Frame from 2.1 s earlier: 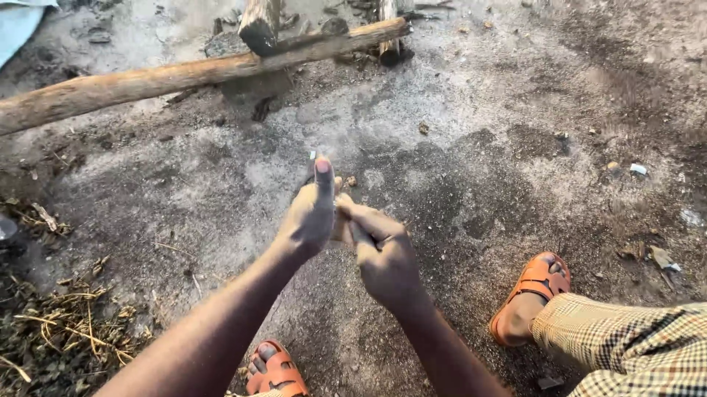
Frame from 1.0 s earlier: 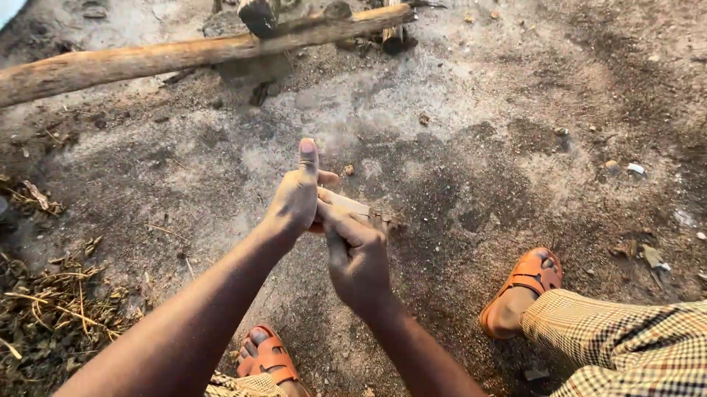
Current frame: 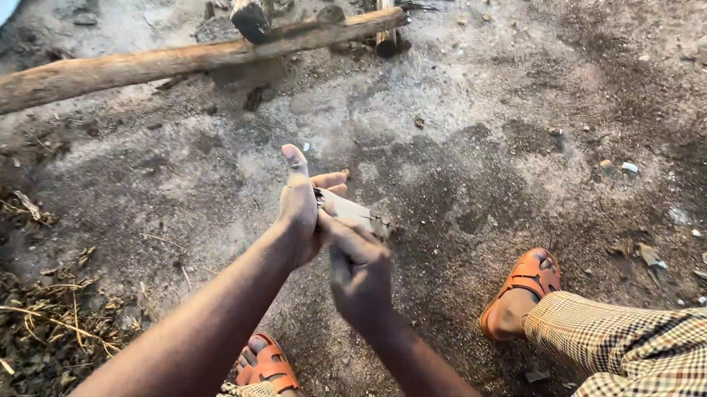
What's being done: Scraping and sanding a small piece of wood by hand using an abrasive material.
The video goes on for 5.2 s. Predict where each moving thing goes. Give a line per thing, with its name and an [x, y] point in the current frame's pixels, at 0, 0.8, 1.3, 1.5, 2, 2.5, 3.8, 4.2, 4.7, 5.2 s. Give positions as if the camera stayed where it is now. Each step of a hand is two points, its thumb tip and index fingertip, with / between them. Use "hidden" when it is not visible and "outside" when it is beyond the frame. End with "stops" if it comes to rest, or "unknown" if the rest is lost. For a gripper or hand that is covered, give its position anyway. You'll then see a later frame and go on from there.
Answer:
left hand: [280, 154]/[344, 178] [324, 191]/[342, 183] [324, 188]/[343, 174] [310, 186]/[326, 171] [311, 179]/[324, 165] [304, 184]/[318, 169] [307, 173]/[326, 161] [305, 175]/[323, 164] [305, 177]/[325, 167] [298, 180]/[314, 169]
right hand: [333, 238]/[323, 214] [348, 237]/[341, 217] [363, 235]/[359, 217] [351, 239]/[345, 217] [364, 237]/[361, 219] [338, 238]/[330, 217] [360, 233]/[358, 214] [361, 240]/[360, 220] [366, 237]/[359, 223] [357, 237]/[357, 213]

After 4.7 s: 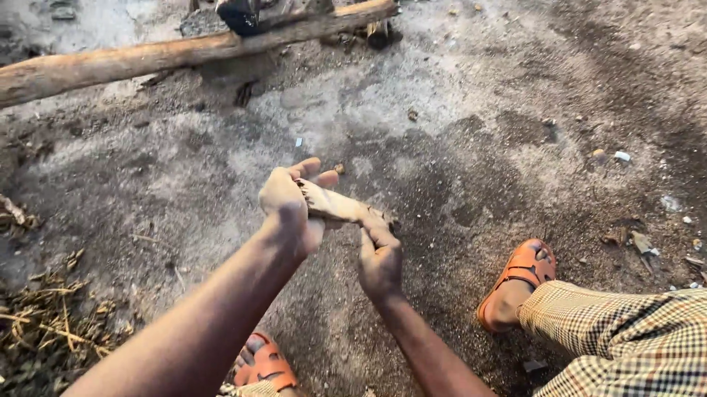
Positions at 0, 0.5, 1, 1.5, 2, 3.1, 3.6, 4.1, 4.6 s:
left hand: [296, 173]/[317, 162] [289, 177]/[306, 164] [291, 177]/[307, 166] [295, 169]/[316, 158] [299, 167]/[321, 157] [320, 151]/[332, 152] [301, 143]/[312, 135] [300, 149]/[308, 141] [318, 170]/[326, 147]
right hand: [361, 232]/[353, 219] [351, 233]/[351, 208] [363, 230]/[359, 219] [342, 232]/[338, 213] [362, 230]/[356, 216] [362, 215]/[357, 195] [345, 217]/[333, 193] [352, 214]/[340, 193] [343, 219]/[331, 198]

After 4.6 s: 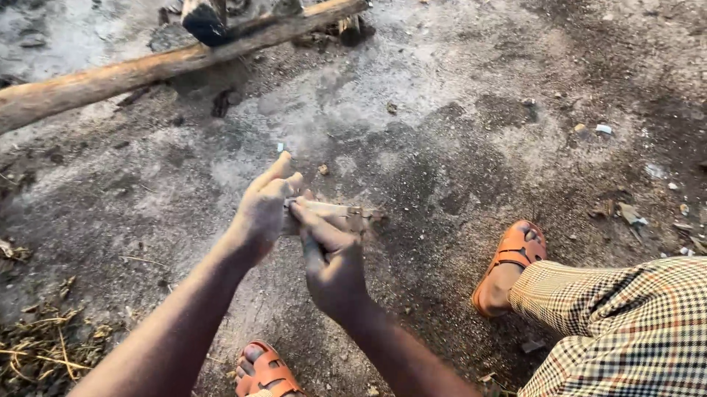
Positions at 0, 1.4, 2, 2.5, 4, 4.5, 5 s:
small pale flat piece of wood: [333, 215] [314, 217] [319, 212] [320, 211] [298, 226] stops
small oblong abrasive stone: hidden [322, 223] [338, 223] [369, 229] [403, 257] stops
left hand: [287, 178]/[296, 154] [292, 168]/[289, 143] [291, 172]/[294, 150] [284, 180]/[304, 162] [232, 198]/[242, 189] [242, 198]/[256, 178] [243, 199]/[262, 180]
right hand: [315, 224]/[301, 205] [325, 221]/[314, 202] [336, 227]/[328, 216] [381, 203]/[377, 214] [372, 183]/[428, 134] [300, 256]/[293, 187] [301, 276]/[291, 220]

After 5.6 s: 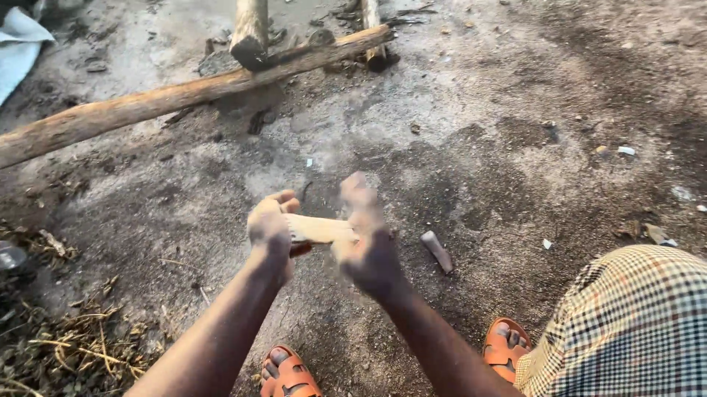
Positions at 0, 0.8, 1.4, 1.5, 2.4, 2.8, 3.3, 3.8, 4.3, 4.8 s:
small pale flat piece of wood: [327, 230] [345, 225] [341, 232] [341, 234] [340, 235] [344, 231] [336, 235] [347, 230] [341, 232] [340, 227]
small oblong abrasive stone: [436, 251] [436, 243] [384, 206] [370, 228] [360, 247] [358, 248] [354, 249] [358, 245] stops
left hand: [275, 203]/[291, 194] [307, 202]/[327, 188] [300, 204]/[320, 190] [305, 208]/[321, 190] [307, 210]/[322, 192] [306, 209]/[324, 189] [310, 215]/[325, 188] [315, 212]/[330, 185] stops
right hand: [347, 234]/[358, 175] [433, 244]/[444, 234] [378, 209]/[370, 185] [363, 221]/[353, 201] [360, 257]/[340, 229] [349, 261]/[331, 234] [354, 253]/[336, 231] [345, 260]/[328, 238] [363, 248]/[348, 225] [347, 246]/[330, 230]

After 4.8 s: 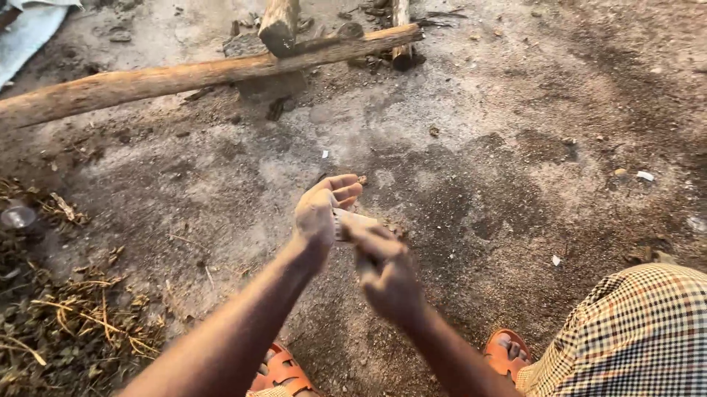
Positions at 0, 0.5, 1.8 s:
left hand: [334, 205]/[354, 180] [334, 206]/[351, 181] [308, 193]/[323, 180]
right hand: [364, 244]/[348, 226] [367, 241]/[357, 220] [342, 257]/[335, 231]

